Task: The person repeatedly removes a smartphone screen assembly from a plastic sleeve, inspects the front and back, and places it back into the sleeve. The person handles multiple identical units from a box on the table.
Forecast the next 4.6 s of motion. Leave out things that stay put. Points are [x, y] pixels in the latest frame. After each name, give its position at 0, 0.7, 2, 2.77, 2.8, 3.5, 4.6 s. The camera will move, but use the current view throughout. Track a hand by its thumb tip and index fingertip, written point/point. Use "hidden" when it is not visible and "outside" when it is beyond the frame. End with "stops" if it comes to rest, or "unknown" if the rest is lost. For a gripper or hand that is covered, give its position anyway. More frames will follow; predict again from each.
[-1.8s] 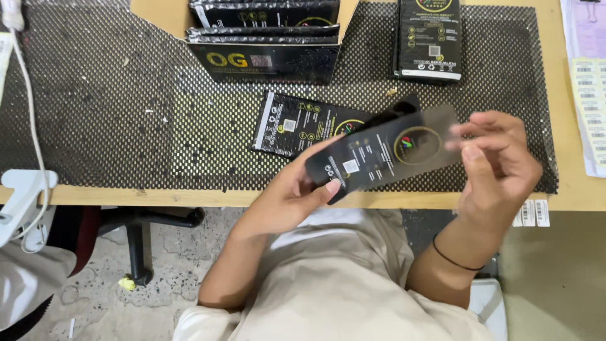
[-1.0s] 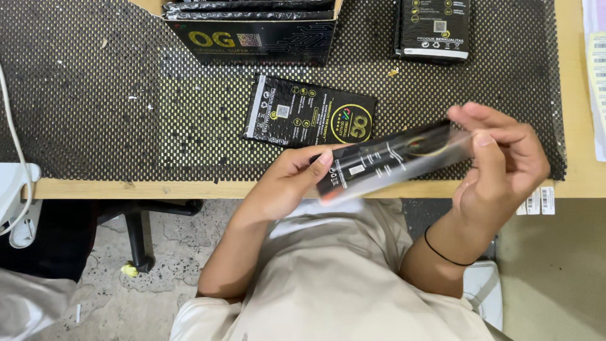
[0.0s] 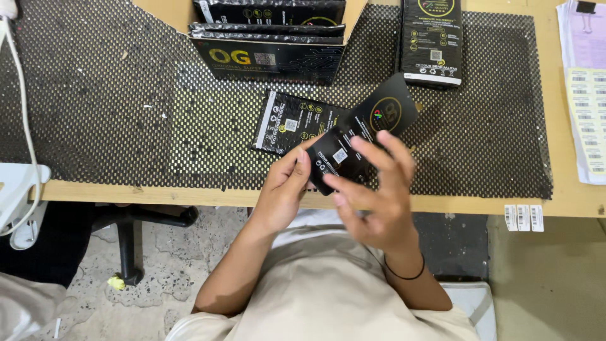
phone screen assembly with orange flex cable: [360, 137] [361, 143] [313, 139] [342, 144] [343, 144] [350, 143] [393, 169]
small white barcode sticker: [510, 218] [510, 218] [546, 209] [404, 173] [393, 167] [358, 138] [400, 157]
left hand: [306, 154]/[328, 138] [306, 160]/[329, 142] [314, 196]/[306, 154] [339, 186]/[335, 141] [339, 187]/[337, 143] [341, 180]/[345, 153] [352, 201]/[371, 162]
right hand: [341, 189]/[325, 178] [423, 123]/[413, 109] [497, 210]/[528, 198] [412, 179]/[411, 177] [393, 174]/[392, 170] [353, 133]/[366, 106] [412, 161]/[436, 106]

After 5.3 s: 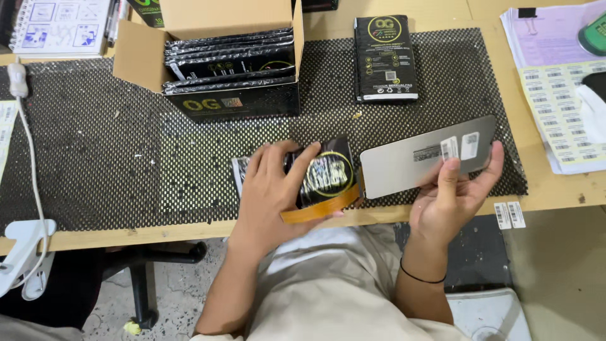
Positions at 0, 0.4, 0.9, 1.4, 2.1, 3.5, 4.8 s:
phone screen assembly with orange flex cable: [428, 157] [444, 167] [452, 174] [372, 179] hidden hidden hidden
black OG plastic sleeve: [298, 176] [304, 185] [300, 182] [308, 176] [180, 23] hidden hidden
black OG plastic sleeve: [386, 58] [386, 58] [386, 58] [386, 58] [386, 58] [386, 60] [318, 192]
small white barcode sticker: [450, 150] [468, 164] [472, 174] hidden hidden hidden hidden
left hand: [340, 211]/[317, 146] [349, 221]/[331, 158] [350, 208]/[324, 152] [355, 193]/[331, 145] [142, 32]/[144, 9] [256, 83]/[240, 45] [339, 234]/[306, 157]
right hand: [457, 159]/[496, 146] [470, 173]/[518, 171] [469, 182]/[527, 189] [359, 203]/[370, 170] [371, 183]/[380, 150] [392, 28]/[428, 13] [409, 210]/[379, 202]

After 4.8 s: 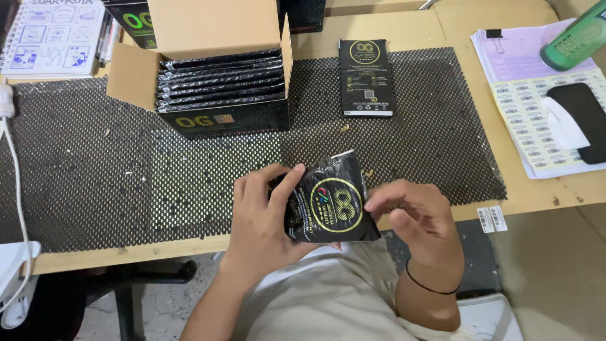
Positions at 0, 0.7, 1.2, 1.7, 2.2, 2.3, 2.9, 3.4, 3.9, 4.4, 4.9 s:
black OG plastic sleeve: [311, 202] [308, 187] [259, 175] stops
phone screen assembly with orange flex cable: hidden [400, 160] [377, 195] [314, 145] [314, 143] [316, 144] [311, 147] [310, 149] [309, 149] [366, 120] [356, 124]
left hand: [333, 240]/[299, 168] [316, 210]/[312, 168] [339, 221]/[350, 205] [321, 230]/[309, 191] [316, 236]/[320, 250] [309, 238]/[313, 256] [316, 239]/[316, 232] [322, 239]/[318, 222] [329, 239]/[325, 227] [319, 254]/[321, 225] [337, 285]/[337, 267]
right hand: [397, 214]/[369, 208] [438, 159]/[448, 152] [416, 171]/[409, 169] [343, 205]/[338, 199] [350, 208]/[341, 199] [350, 208]/[341, 199] [336, 214]/[330, 200] [333, 214]/[329, 205] [333, 213]/[329, 204] [374, 167]/[371, 181] [373, 159]/[373, 179]

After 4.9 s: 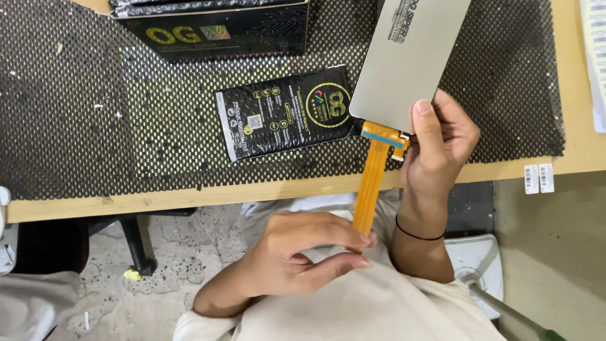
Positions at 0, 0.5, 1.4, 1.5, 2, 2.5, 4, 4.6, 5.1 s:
phone screen assembly with orange flex cable: [413, 47] [408, 45] [406, 46] [404, 48] [414, 45] [356, 69] [337, 109] [325, 134] [366, 128]
left hand: [366, 264]/[367, 245] [373, 261]/[377, 241] [369, 263]/[373, 244] [378, 256]/[382, 241] [345, 275]/[355, 250] [368, 274]/[359, 236] [360, 187]/[371, 174] [268, 180]/[262, 163] [347, 196]/[328, 150]
right hand: [422, 101]/[416, 129] [419, 100]/[413, 129] [418, 104]/[411, 134] [416, 107]/[408, 135] [420, 108]/[420, 142] [372, 148]/[384, 182] [383, 156]/[361, 165] [415, 124]/[413, 92] [367, 139]/[373, 156]

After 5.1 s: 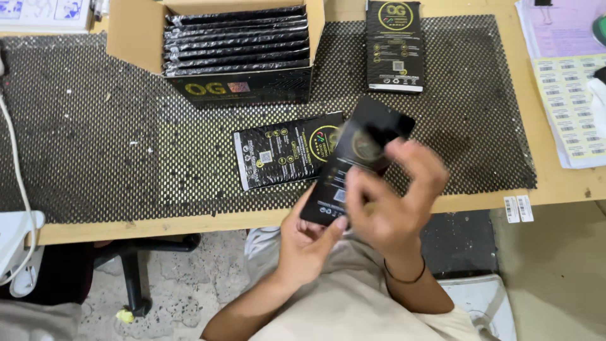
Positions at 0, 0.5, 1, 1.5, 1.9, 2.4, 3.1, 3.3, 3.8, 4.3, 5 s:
phone screen assembly with orange flex cable: [358, 161] [320, 136] [314, 134] [315, 145] [315, 145] [313, 151] [304, 141] [308, 141] [306, 145] [300, 146] [318, 141]
left hand: [344, 220]/[326, 181] [331, 212]/[307, 181] [327, 207]/[300, 177] [324, 215]/[291, 179] [319, 207]/[287, 172] [319, 211]/[284, 175] [319, 215]/[283, 181] [320, 214]/[285, 179] [317, 214]/[285, 183] [314, 216]/[282, 183] [323, 205]/[290, 173]
right hand: [358, 169]/[364, 183] [453, 178]/[447, 172] [437, 167]/[429, 164] [425, 171]/[418, 168] [424, 169]/[417, 166] [421, 169]/[416, 167] [420, 172]/[415, 170] [420, 172]/[415, 169] [418, 172]/[414, 170] [416, 173]/[412, 172] [425, 164]/[421, 163]

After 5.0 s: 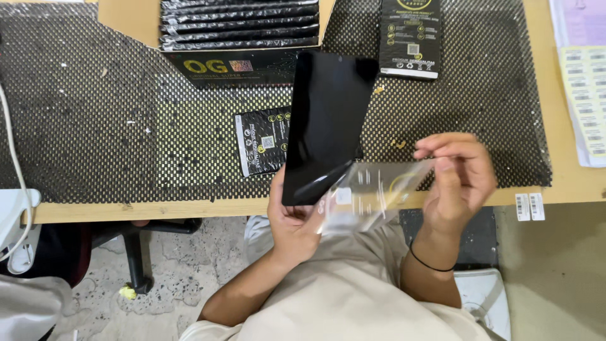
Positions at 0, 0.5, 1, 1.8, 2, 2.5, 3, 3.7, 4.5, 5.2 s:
phone screen assembly with orange flex cable: [328, 128] [367, 147] [377, 170] [379, 162] [381, 160] [359, 140] [341, 132] [360, 146] [414, 206] [357, 143]
small white barcode sticker: [523, 207] [523, 207] [523, 207] [523, 207] [523, 207] [523, 207] [523, 207] [523, 207] [523, 207] [559, 205]
left hand: [330, 196]/[296, 161] [346, 199]/[338, 149] [335, 187]/[350, 161] [321, 159]/[345, 156] [325, 172]/[349, 158] [301, 164]/[326, 152] [296, 162]/[322, 144] [305, 167]/[329, 156] [382, 225]/[393, 214] [364, 198]/[350, 165]
right hand: [441, 157]/[437, 156] [480, 124]/[476, 125] [448, 123]/[442, 125] [458, 105]/[455, 112] [476, 121]/[473, 123] [487, 109]/[480, 110] [311, 197]/[303, 190] [429, 118]/[416, 106] [434, 171]/[446, 165] [588, 214]/[586, 218]

